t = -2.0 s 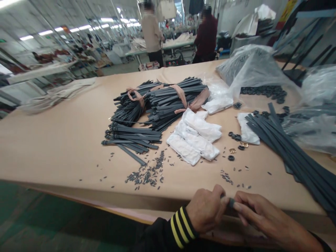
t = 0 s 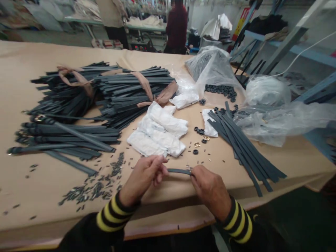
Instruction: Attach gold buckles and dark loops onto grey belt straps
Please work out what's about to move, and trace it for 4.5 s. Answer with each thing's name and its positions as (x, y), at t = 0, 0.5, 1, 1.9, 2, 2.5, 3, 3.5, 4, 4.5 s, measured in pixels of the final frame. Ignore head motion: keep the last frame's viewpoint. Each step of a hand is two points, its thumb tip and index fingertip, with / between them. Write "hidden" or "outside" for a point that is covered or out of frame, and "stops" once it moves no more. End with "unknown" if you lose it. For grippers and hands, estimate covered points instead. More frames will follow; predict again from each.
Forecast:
grey belt strap: (188, 172) (197, 180) (196, 198) (199, 201) (200, 201) (191, 183) (184, 182) (195, 191) (212, 181) (221, 184)
dark belt loop: (195, 152) (195, 152) (195, 152) (195, 152) (195, 152) (195, 152) (195, 152) (195, 152) (195, 152) (197, 159)
left hand: (160, 154)/(163, 161) (166, 167)/(166, 169) (175, 172)/(174, 173) (171, 163)/(169, 163) (171, 163)/(169, 163) (169, 164)/(169, 166) (172, 169)/(170, 167) (184, 181)/(186, 178) (185, 160)/(191, 156) (199, 156)/(198, 156)
right hand: (197, 174)/(195, 179) (205, 185)/(200, 185) (191, 191)/(187, 191) (195, 181)/(187, 181) (195, 181)/(187, 181) (192, 185)/(184, 178) (185, 186)/(181, 183) (186, 183)/(184, 182) (202, 171)/(201, 172) (212, 164)/(210, 166)

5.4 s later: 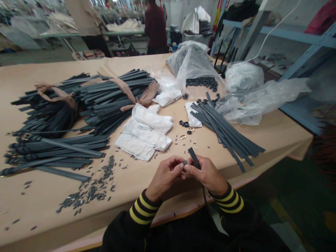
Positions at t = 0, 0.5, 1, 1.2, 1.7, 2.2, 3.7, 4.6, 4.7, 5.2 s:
grey belt strap: (201, 176) (187, 170) (186, 169) (185, 167) (185, 157) (208, 164) (197, 161) (192, 171) (190, 171) (185, 169)
dark belt loop: (185, 164) (179, 166) (182, 166) (182, 165) (183, 156) hidden hidden hidden hidden hidden
gold buckle: (183, 137) (183, 137) (183, 137) (183, 137) (183, 137) hidden (183, 162) (182, 166) (187, 169) (185, 167)
left hand: (186, 165)/(187, 165) (180, 164)/(181, 165) (181, 162)/(184, 163) (181, 161)/(179, 164) (180, 152)/(181, 160) (184, 136)/(184, 137) (184, 161)/(185, 160) (183, 163)/(185, 162) (187, 165)/(187, 165) (190, 168)/(188, 170)
right hand: (185, 167)/(189, 169) (189, 170)/(190, 179) (187, 167)/(189, 177) (184, 166)/(184, 174) (187, 159)/(188, 163) (198, 147)/(197, 149) (194, 159)/(191, 158) (195, 173)/(192, 172) (194, 174)/(191, 172) (190, 170)/(191, 169)

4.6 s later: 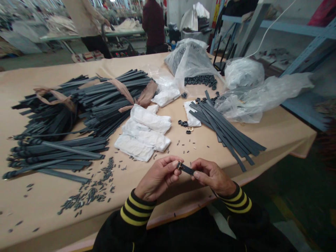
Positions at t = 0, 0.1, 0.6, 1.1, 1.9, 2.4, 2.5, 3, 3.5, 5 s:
grey belt strap: (190, 172) (188, 172) (183, 169) (190, 170) (187, 173) (183, 171) (182, 171) (178, 169) (181, 173) (182, 187)
gold buckle: (180, 167) (184, 170) (183, 168) (182, 166) (181, 170) (185, 173) (184, 174) (183, 171) (184, 173) (181, 179)
left hand: (180, 164)/(183, 163) (184, 166)/(185, 166) (187, 169)/(186, 170) (180, 163)/(180, 165) (183, 166)/(182, 169) (186, 170)/(184, 172) (186, 172)/(186, 175) (185, 170)/(185, 175) (185, 172)/(185, 175) (181, 181)/(180, 183)
right hand: (193, 174)/(190, 172) (192, 174)/(189, 173) (188, 171)/(189, 170) (188, 173)/(186, 171) (189, 176)/(183, 172) (187, 176)/(186, 173) (187, 178)/(185, 175) (185, 175)/(184, 174) (187, 174)/(186, 175) (181, 181)/(184, 181)

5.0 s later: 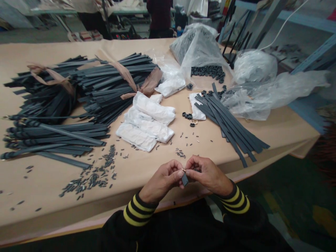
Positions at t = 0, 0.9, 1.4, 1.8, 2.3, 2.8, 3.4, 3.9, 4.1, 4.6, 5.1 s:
grey belt strap: (185, 178) (188, 168) (201, 158) (200, 155) (190, 156) (198, 156) (203, 153) (204, 153) (203, 155) (187, 166) (190, 170)
gold buckle: (184, 170) (176, 163) (173, 153) (168, 153) (168, 160) (172, 164) (173, 165) (174, 165) (173, 166) (169, 168) (168, 168)
dark belt loop: (192, 125) (192, 125) (192, 125) (190, 130) (183, 157) (184, 163) (182, 163) (183, 166) (179, 170) (182, 170) (182, 170)
left hand: (185, 172)/(183, 174) (180, 163)/(177, 167) (179, 153)/(177, 159) (176, 151)/(174, 157) (178, 158)/(176, 164) (181, 164)/(180, 169) (181, 165)/(180, 170) (179, 164)/(182, 168) (178, 163)/(183, 169) (180, 168)/(181, 169) (179, 167)/(178, 170)
right hand: (184, 172)/(186, 172) (186, 168)/(189, 175) (188, 133)/(186, 133) (190, 133)/(189, 134) (184, 158)/(186, 156) (185, 165)/(186, 162) (183, 166)/(181, 163) (185, 167)/(183, 165) (182, 168)/(179, 166) (186, 159)/(182, 157) (187, 173)/(192, 181)

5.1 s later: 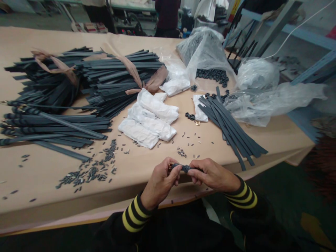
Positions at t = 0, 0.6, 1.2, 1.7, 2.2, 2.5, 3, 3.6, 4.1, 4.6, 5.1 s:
grey belt strap: (190, 169) (187, 172) (178, 167) (135, 126) (66, 112) (66, 112) (66, 112) (66, 112) hidden hidden hidden
grey belt strap: hidden hidden hidden hidden (221, 115) (199, 137) (197, 179) (195, 179) (198, 175) (208, 153) (210, 159)
left hand: (181, 165)/(179, 168) (183, 171)/(180, 174) (181, 167)/(183, 167) (94, 116)/(94, 116) (58, 103)/(49, 99) (160, 137)/(161, 134) (171, 147)/(171, 159) (178, 150)/(176, 160) (185, 158)/(187, 158) (190, 120)/(191, 120) (190, 118)/(192, 119)
right hand: (189, 172)/(193, 179) (187, 172)/(194, 182) (181, 168)/(183, 178) unknown

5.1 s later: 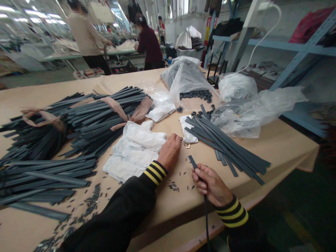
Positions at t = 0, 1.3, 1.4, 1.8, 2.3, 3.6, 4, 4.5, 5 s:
grey belt strap: (205, 193) (200, 218) (198, 217) (187, 202) (184, 209) (211, 192) (215, 197) (199, 209) (197, 212)
gold buckle: (187, 146) (187, 146) (187, 146) (187, 146) (187, 146) hidden hidden (179, 179) (178, 186)
dark belt loop: (181, 139) (172, 200) (172, 199) (169, 199) (176, 205) hidden hidden hidden hidden
left hand: (178, 144)/(181, 143) (174, 199)/(175, 197) (175, 199)/(176, 197) (172, 198)/(172, 195) (177, 201)/(179, 199) (190, 147)/(192, 147) (185, 154)/(186, 156) (179, 180)/(181, 184) (175, 189)/(178, 189)
right hand: (195, 170)/(195, 171) (176, 197)/(179, 202) (175, 198)/(178, 201) (182, 202)/(184, 214) (183, 210)/(187, 224) (206, 166)/(205, 163) (203, 167)/(201, 166) (180, 183)/(179, 184) (179, 188)/(177, 189)

